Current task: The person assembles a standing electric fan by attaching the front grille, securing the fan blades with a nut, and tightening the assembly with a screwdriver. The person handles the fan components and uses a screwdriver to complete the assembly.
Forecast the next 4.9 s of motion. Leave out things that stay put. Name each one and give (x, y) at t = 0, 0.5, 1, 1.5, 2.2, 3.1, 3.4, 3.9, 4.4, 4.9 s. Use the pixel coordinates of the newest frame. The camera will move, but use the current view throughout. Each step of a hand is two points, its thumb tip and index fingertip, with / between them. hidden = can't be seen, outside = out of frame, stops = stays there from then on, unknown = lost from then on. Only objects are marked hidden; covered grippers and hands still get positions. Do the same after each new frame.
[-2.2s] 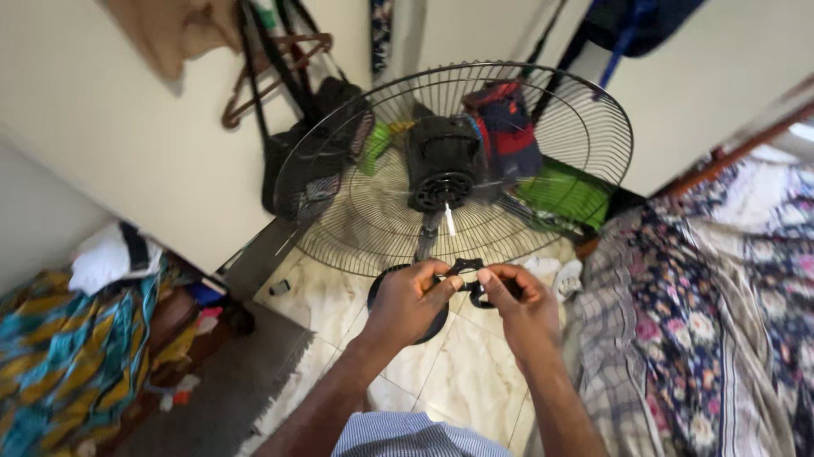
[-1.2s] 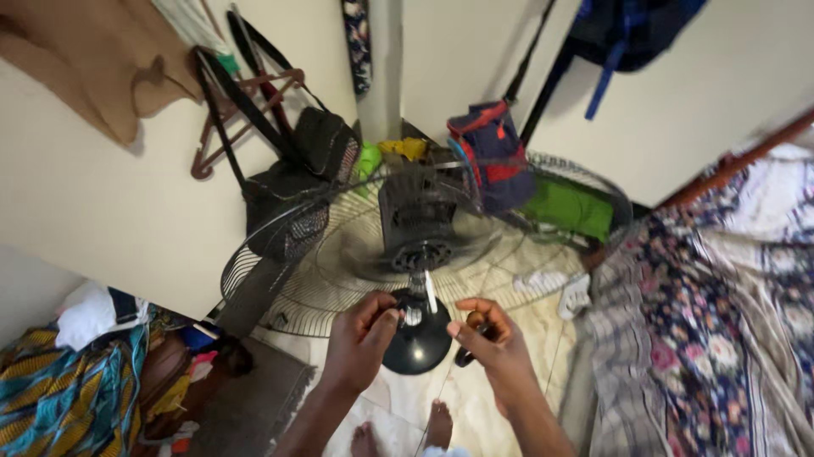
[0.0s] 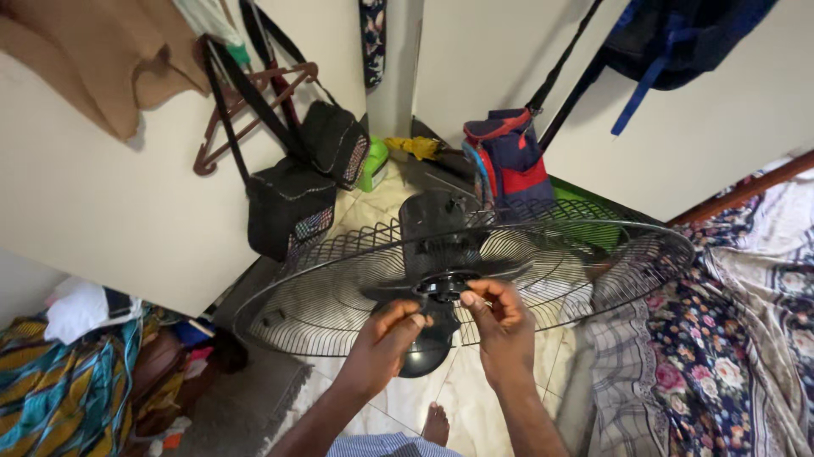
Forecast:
black lobed plastic lock nut: (429, 317) (436, 304) (436, 300) (468, 310) (452, 310) (449, 286) (450, 285) (460, 280) stops
black fan head with wire rear grille: (448, 277) (448, 277) (448, 277) (448, 277) (448, 277) (428, 271) (431, 272) (433, 268) (426, 268) (423, 264)
left hand: (415, 318)/(426, 317) (420, 310)/(423, 300) (417, 304)/(416, 293) (414, 300)/(415, 299) (427, 298)/(429, 298) (425, 291)/(431, 302) (430, 281)/(429, 304) (433, 273)/(437, 301) (435, 268)/(426, 295) (433, 265)/(433, 292)
right hand: (466, 296)/(473, 285) (471, 288)/(474, 289) (432, 326)/(457, 285) (449, 332)/(480, 296) (432, 330)/(472, 300) (434, 305)/(470, 283) (431, 305)/(469, 283) (444, 290)/(477, 291) (438, 296)/(476, 280) (449, 283)/(474, 289)

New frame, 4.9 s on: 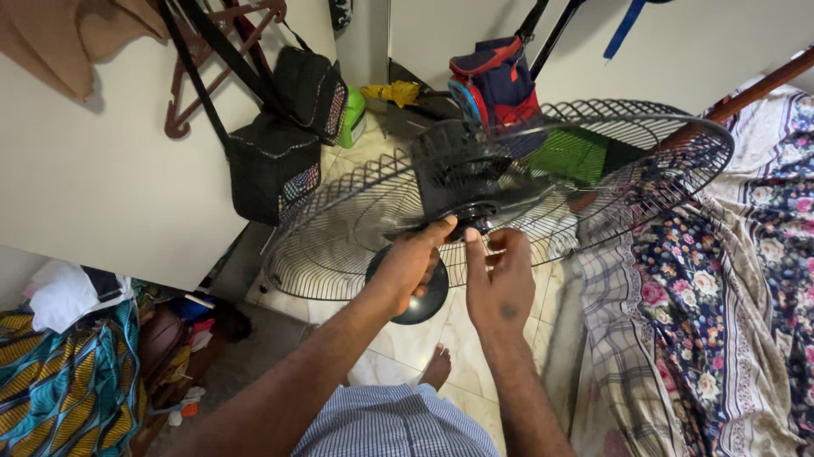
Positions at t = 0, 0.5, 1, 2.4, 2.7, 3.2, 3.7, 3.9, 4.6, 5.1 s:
right hand: (467, 235)/(489, 238) (494, 230)/(494, 237) (467, 245)/(501, 232) (464, 247)/(496, 225) (459, 247)/(490, 227) (454, 246)/(490, 231) (455, 241)/(491, 228) (460, 234)/(497, 224) (490, 216)/(486, 232) (468, 230)/(493, 212)

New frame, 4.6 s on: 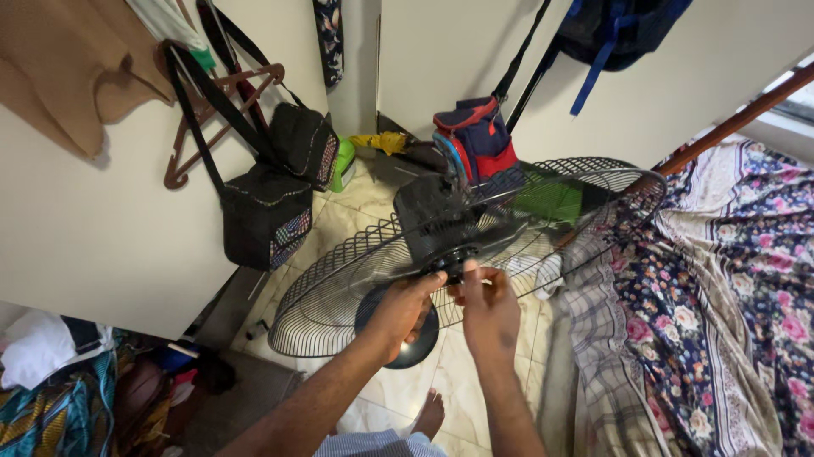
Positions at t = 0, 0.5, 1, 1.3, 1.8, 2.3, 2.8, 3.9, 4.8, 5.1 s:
black lobed plastic lock nut: (455, 270) (458, 268) (455, 266) (459, 263) (454, 271) (455, 266) (458, 267) (459, 261) (448, 298) (444, 299)
black fan head with wire rear grille: (458, 253) (457, 252) (458, 253) (459, 250) (457, 253) (457, 252) (461, 251) (463, 244) (451, 283) (448, 283)
left hand: (440, 275)/(431, 297) (441, 272)/(439, 288) (434, 267)/(437, 291) (435, 266)/(432, 291) (436, 266)/(436, 289) (437, 264)/(439, 286) (440, 265)/(442, 286) (435, 268)/(442, 289) (423, 300)/(426, 323) (424, 299)/(426, 323)
right hand: (470, 266)/(468, 281) (449, 282)/(472, 264) (457, 266)/(474, 275) (452, 272)/(475, 276) (442, 288)/(469, 264) (463, 276)/(479, 266) (479, 287)/(493, 267) (460, 270)/(471, 274) (448, 313)/(472, 312) (462, 290)/(431, 322)

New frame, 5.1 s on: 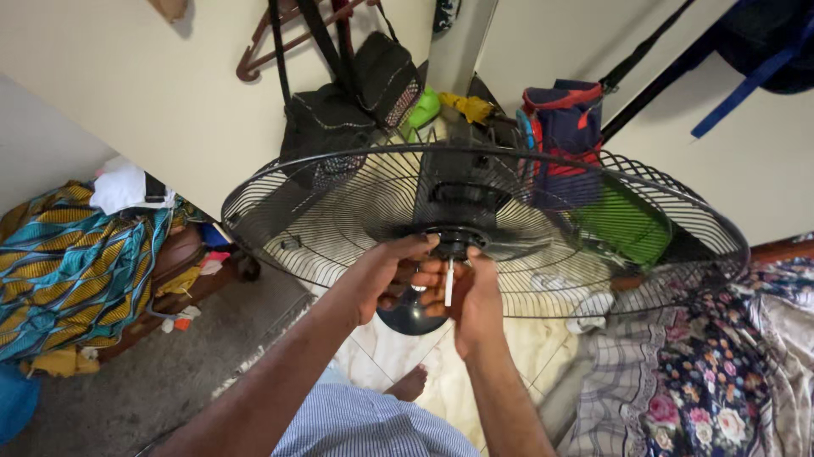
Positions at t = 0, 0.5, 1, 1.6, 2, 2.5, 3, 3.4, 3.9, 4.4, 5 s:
black lobed plastic lock nut: (453, 249) (452, 242) (470, 233) (470, 221) (476, 224) (479, 232) (477, 236) (473, 229) stops
black fan head with wire rear grille: (460, 232) (458, 229) (478, 219) (482, 204) (482, 202) (482, 210) (486, 221) (481, 210) (484, 204) (480, 207) (483, 200)
left hand: (428, 238)/(422, 262) (426, 233)/(408, 257) (440, 225)/(435, 248) (443, 213)/(435, 238) (445, 216)/(432, 239) (446, 219)/(437, 244) (448, 221)/(436, 242) (446, 215)/(434, 237) (449, 210)/(445, 234) (451, 210)/(446, 244) (449, 205)/(448, 240)
right hand: (473, 246)/(431, 265) (435, 258)/(473, 261) (489, 238)/(454, 250) (449, 233)/(472, 250) (472, 230)/(463, 249) (502, 240)/(452, 244) (474, 238)/(475, 258) (490, 231)/(467, 247) (479, 225)/(465, 247) (465, 226)/(466, 255) (484, 224)/(460, 243)

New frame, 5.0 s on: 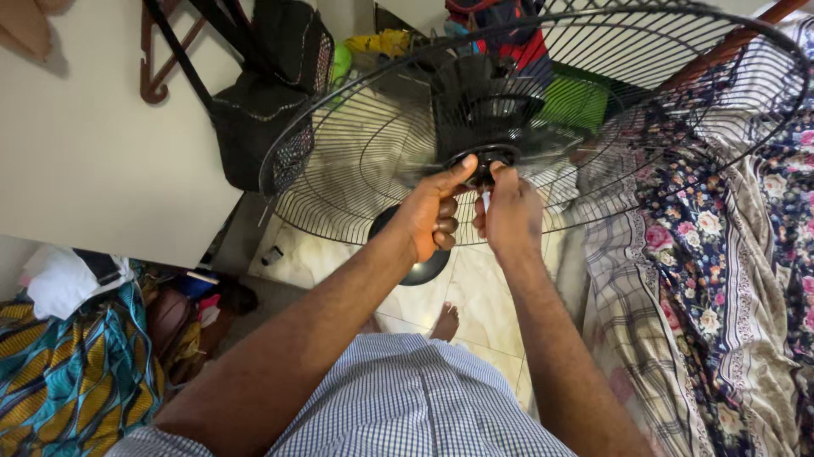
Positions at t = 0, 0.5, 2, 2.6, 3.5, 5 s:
black lobed plastic lock nut: (487, 168) (462, 178) hidden hidden hidden hidden
black fan head with wire rear grille: (496, 141) (471, 156) hidden hidden hidden hidden
left hand: (467, 158)/(471, 193) (444, 171)/(446, 202) outside outside outside outside
right hand: (502, 164)/(483, 191) (484, 179)/(463, 209) outside outside outside outside

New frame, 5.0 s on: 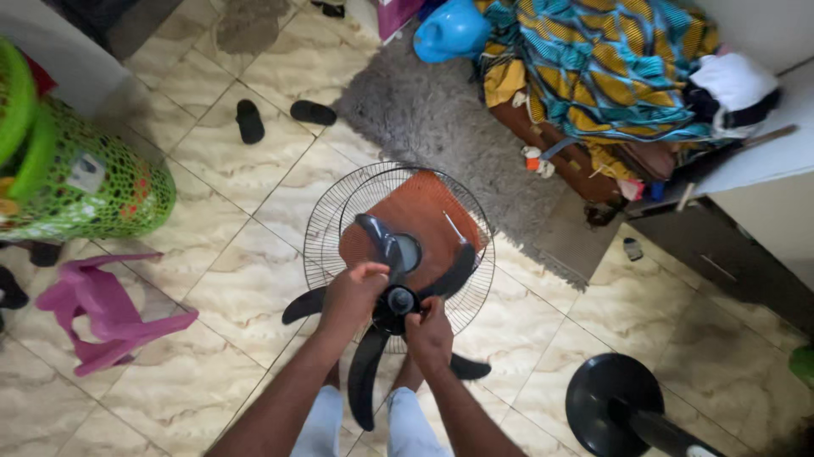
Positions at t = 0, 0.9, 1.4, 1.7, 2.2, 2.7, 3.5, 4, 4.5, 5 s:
black five-blade fan propeller: (397, 308) (438, 367) (490, 437) outside outside outside outside outside outside outside
round black blade cap: (401, 301) (459, 351) (542, 423) outside outside outside outside hidden hidden hidden
left hand: (390, 278)/(389, 268) (435, 395)/(427, 351) outside/(501, 413) outside outside outside outside outside outside outside
right hand: (415, 317)/(427, 308) (471, 394)/(496, 361) (539, 445)/(561, 411) outside outside outside outside outside outside outside

